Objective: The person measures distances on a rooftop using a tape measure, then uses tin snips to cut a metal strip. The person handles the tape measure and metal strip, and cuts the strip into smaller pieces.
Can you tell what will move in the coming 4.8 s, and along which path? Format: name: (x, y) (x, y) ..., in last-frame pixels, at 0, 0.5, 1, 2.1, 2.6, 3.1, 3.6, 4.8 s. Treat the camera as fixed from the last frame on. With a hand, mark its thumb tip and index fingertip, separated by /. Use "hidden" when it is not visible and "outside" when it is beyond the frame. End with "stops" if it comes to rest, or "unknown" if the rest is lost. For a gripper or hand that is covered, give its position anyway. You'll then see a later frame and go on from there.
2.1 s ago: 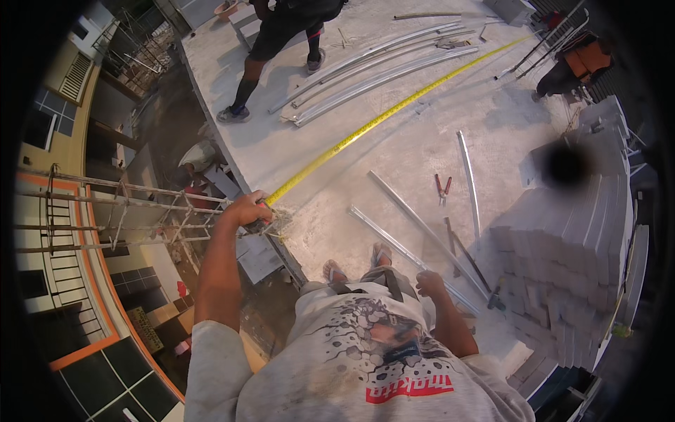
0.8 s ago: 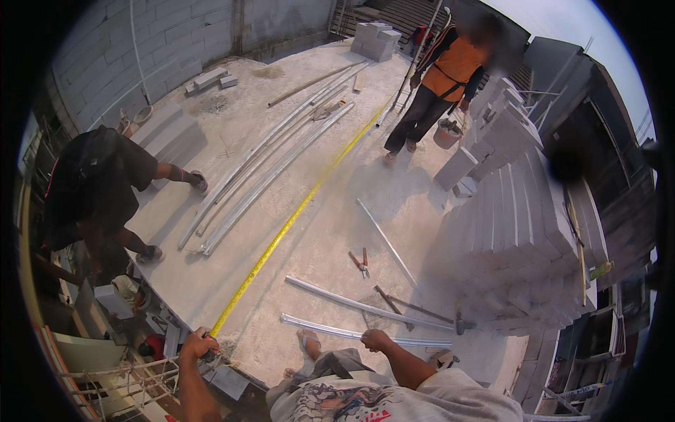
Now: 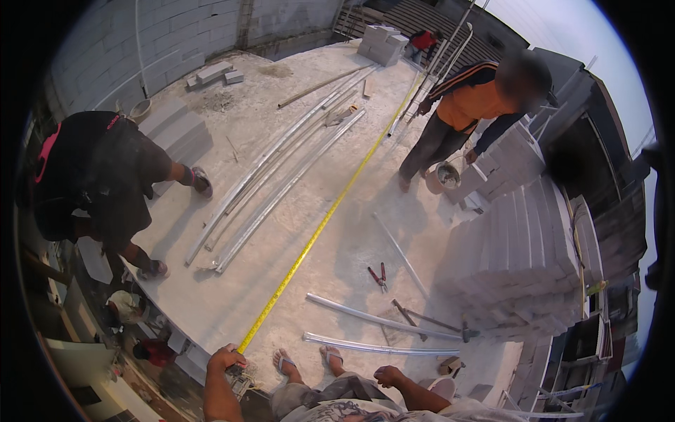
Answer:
red tape measure with yellow blade: (234, 357) (221, 355) (218, 364) (228, 374) (221, 372) (225, 374) (229, 377) (237, 348)
left hand: (244, 362)/(238, 350) (231, 360)/(226, 349) (229, 368)/(223, 360) (235, 376)/(229, 369) (232, 376)/(225, 367) (234, 378)/(225, 366) (239, 383)/(230, 373) (238, 349)/(232, 345)
right hand: (374, 378)/(375, 378) (351, 367)/(352, 367) (342, 374)/(341, 371) (360, 368)/(359, 366) (358, 370)/(357, 365) (357, 374)/(357, 370) (322, 322)/(323, 322) (241, 343)/(241, 342)

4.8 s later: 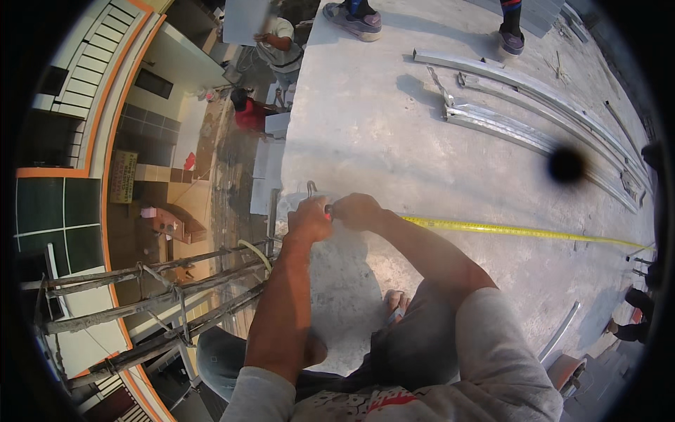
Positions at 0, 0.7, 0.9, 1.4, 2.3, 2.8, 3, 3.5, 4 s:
red tape measure with yellow blade: (326, 212) (320, 206) (319, 206) (291, 211) (275, 207) (278, 205) (279, 204) (272, 203) (272, 203)
left hand: (325, 219)/(326, 200) (274, 320)/(274, 313) (231, 250)/(228, 239) (281, 223)/(279, 189) (277, 210)/(277, 196) (282, 206)/(280, 195) (281, 204)/(278, 194) (270, 202)/(267, 191) (268, 202)/(264, 190)
right hand: (339, 215)/(341, 213) (342, 202)/(343, 206) (342, 205)/(344, 209) (316, 210)/(317, 213) (348, 209)/(349, 206) (352, 211)/(350, 206) (356, 210)/(356, 202) (497, 262)/(496, 259) (454, 320)/(455, 320)

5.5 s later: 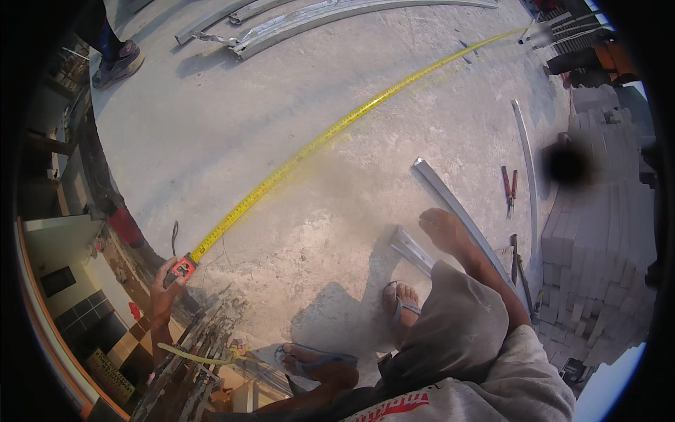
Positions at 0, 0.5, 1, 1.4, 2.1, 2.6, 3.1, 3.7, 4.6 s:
left hand: (181, 282)/(174, 261) (183, 283)/(173, 262) (184, 275)/(173, 255) (193, 278)/(183, 261) (502, 280)/(456, 265) (620, 270)/(608, 262) (554, 379)/(547, 373) (525, 367)/(516, 364) (593, 368)/(585, 357)
right hand: (423, 225)/(424, 220) (405, 220)/(405, 217) (407, 213)/(407, 210) (457, 240)/(455, 238) (598, 346)/(588, 342) outside (481, 400)/(477, 399) (462, 379)/(459, 376) (543, 399)/(541, 396)

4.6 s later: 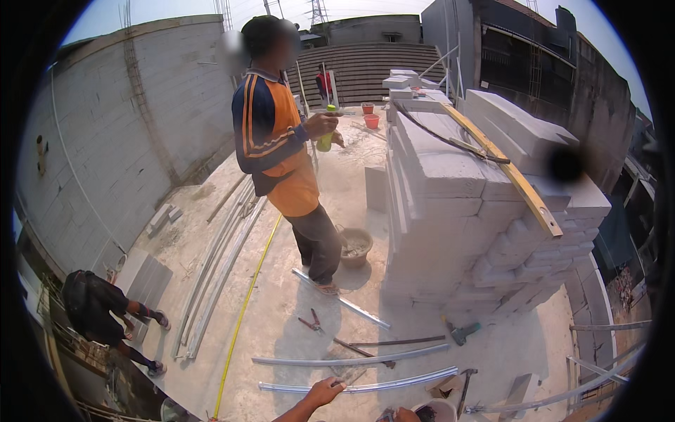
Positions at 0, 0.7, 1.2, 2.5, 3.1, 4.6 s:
red tape measure with yellow blade: (210, 419) (210, 419) (210, 419) (214, 421) outside outside
left hand: (349, 389)/(344, 384) outside outside outside/(214, 421) outside outside
right hand: (399, 418)/(401, 416) outside (241, 412)/(249, 415) (223, 412)/(222, 410) stops

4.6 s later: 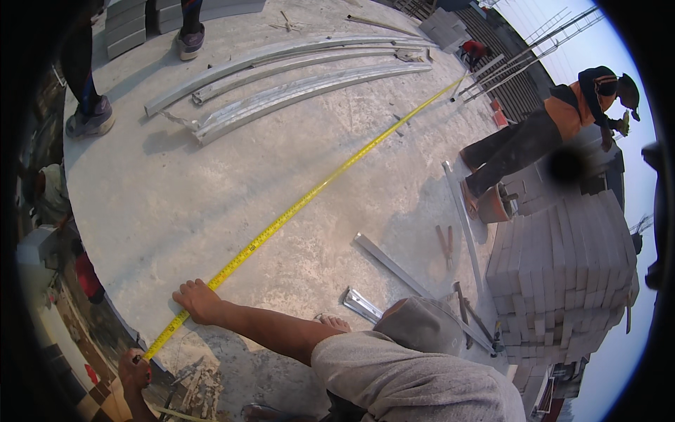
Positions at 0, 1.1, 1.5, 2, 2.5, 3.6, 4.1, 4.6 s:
left hand: (143, 363)/(140, 359) (145, 354)/(143, 350) (148, 352)/(145, 348) stops
right hand: (189, 309)/(182, 301) (170, 301)/(172, 297) (162, 301)/(158, 300) (158, 318)/(160, 318) stops

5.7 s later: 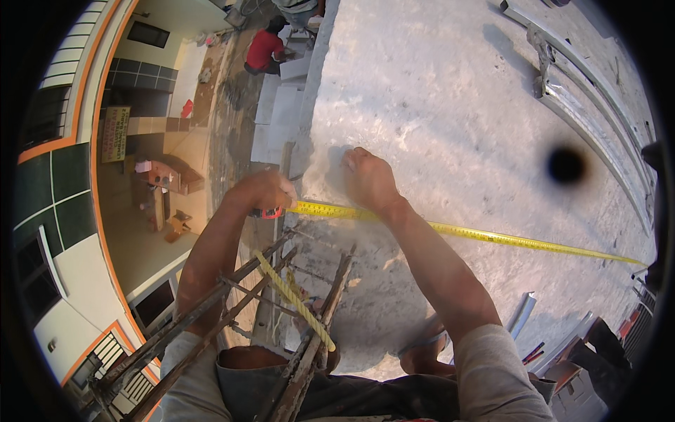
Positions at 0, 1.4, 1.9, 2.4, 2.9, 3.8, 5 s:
left hand: (290, 206)/(290, 201) (296, 216)/(295, 212) (298, 217)/(298, 211) (298, 215)/(297, 209) (297, 215)/(296, 208) (286, 205)/(283, 201) (304, 195)/(298, 191)
right hand: (348, 166)/(348, 165) (348, 180)/(345, 171) (347, 184)/(345, 175) (344, 194)/(339, 181) (344, 195)/(341, 185) (434, 219)/(431, 208) (470, 233)/(473, 223)

